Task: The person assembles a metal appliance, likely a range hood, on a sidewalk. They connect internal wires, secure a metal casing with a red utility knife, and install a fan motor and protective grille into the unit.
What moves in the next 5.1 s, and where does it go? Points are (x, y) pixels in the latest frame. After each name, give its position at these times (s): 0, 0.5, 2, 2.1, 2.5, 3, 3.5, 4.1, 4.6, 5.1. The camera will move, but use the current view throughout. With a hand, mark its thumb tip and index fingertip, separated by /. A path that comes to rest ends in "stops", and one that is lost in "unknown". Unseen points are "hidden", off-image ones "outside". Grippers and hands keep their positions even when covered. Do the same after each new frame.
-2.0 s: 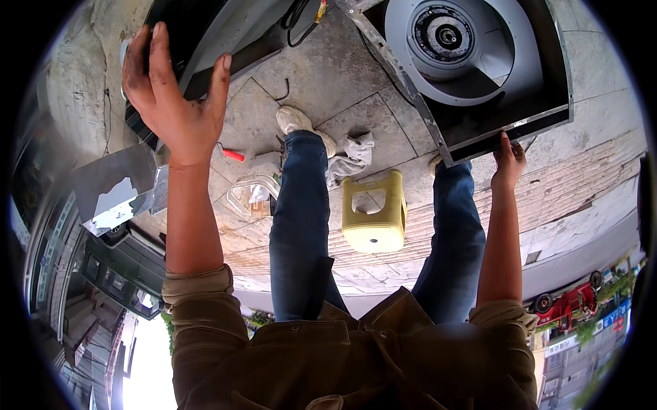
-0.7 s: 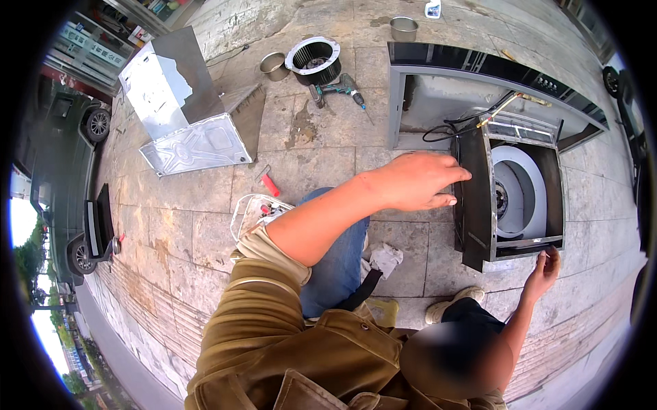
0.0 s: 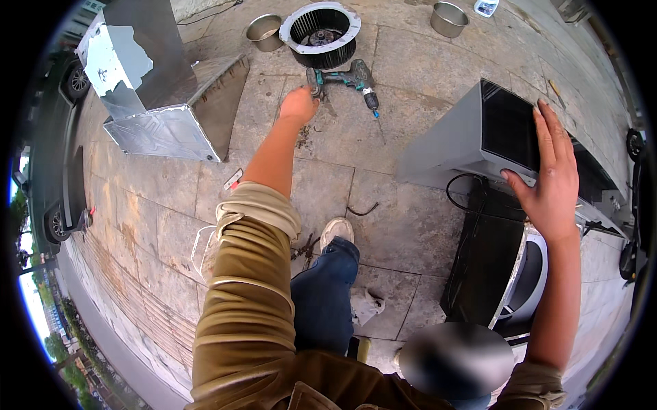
black cylindrical fan impeller: (321, 38) (331, 29) (370, 153) (366, 188) (378, 352) outside outside outside outside outside
pale grey fan inlet ring: (319, 27) (333, 19) (367, 132) (366, 161) (392, 354) outside (382, 251) (393, 337) stops
metal range hood body: (503, 210) (503, 210) (503, 210) (503, 210) (503, 210) (503, 210) (503, 210) (525, 239) (514, 232) (520, 234)
left hand: (316, 101)/(310, 88) (326, 64)/(316, 46) (342, 125)/(330, 113) (335, 154)/(324, 145) (369, 260)/(362, 241) (452, 357)/(445, 341) (364, 237)/(355, 222) (531, 201)/(574, 165) (516, 210)/(545, 131) (475, 310)/(526, 278)

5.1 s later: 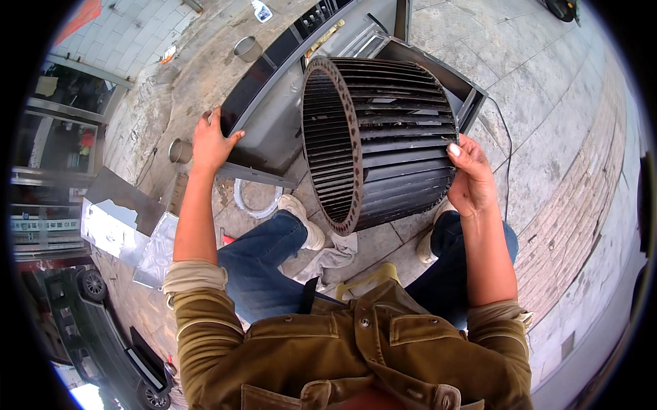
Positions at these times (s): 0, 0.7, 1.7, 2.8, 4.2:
black cylindrical fan impeller: (378, 143) (384, 181) (320, 142) (396, 103) (399, 128)
metal range hood body: (334, 87) (346, 109) stops
left hand: (242, 129)/(220, 105) (367, 152)/(381, 149) (326, 141)/(331, 129) (400, 99)/(394, 112) (408, 129)/(394, 129)
right hand: (453, 148)/(433, 136) (471, 241)/(462, 209) (454, 84)/(450, 73) (483, 74)/(483, 68) (518, 90)/(507, 81)

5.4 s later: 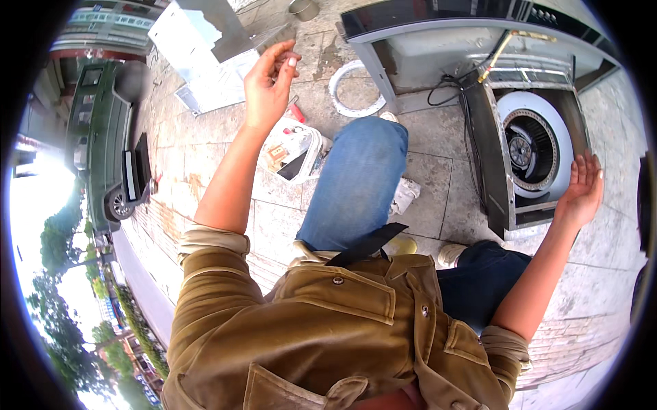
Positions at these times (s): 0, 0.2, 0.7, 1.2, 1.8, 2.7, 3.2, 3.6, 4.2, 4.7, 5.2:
metal locking pliers: hidden (339, 141) (339, 141) (339, 141) (346, 145) (584, 313) (592, 179) (558, 149) (551, 144) stops
left hand: (298, 64)/(300, 48) (301, 149)/(301, 139) (354, 152)/(351, 141) (361, 176)/(356, 168) (365, 170)/(360, 167) (531, 240)/(546, 217) (521, 145)/(520, 140) (505, 160)/(499, 151) (504, 158)/(498, 149) (504, 158)/(498, 149) (505, 139)/(502, 137)
right hand: (601, 173)/(593, 157) (570, 168)/(565, 156) (530, 184)/(535, 178) (504, 173)/(504, 170) (514, 198)/(514, 194) (531, 316)/(546, 222) (561, 203)/(580, 189) (537, 188)/(550, 177) stops

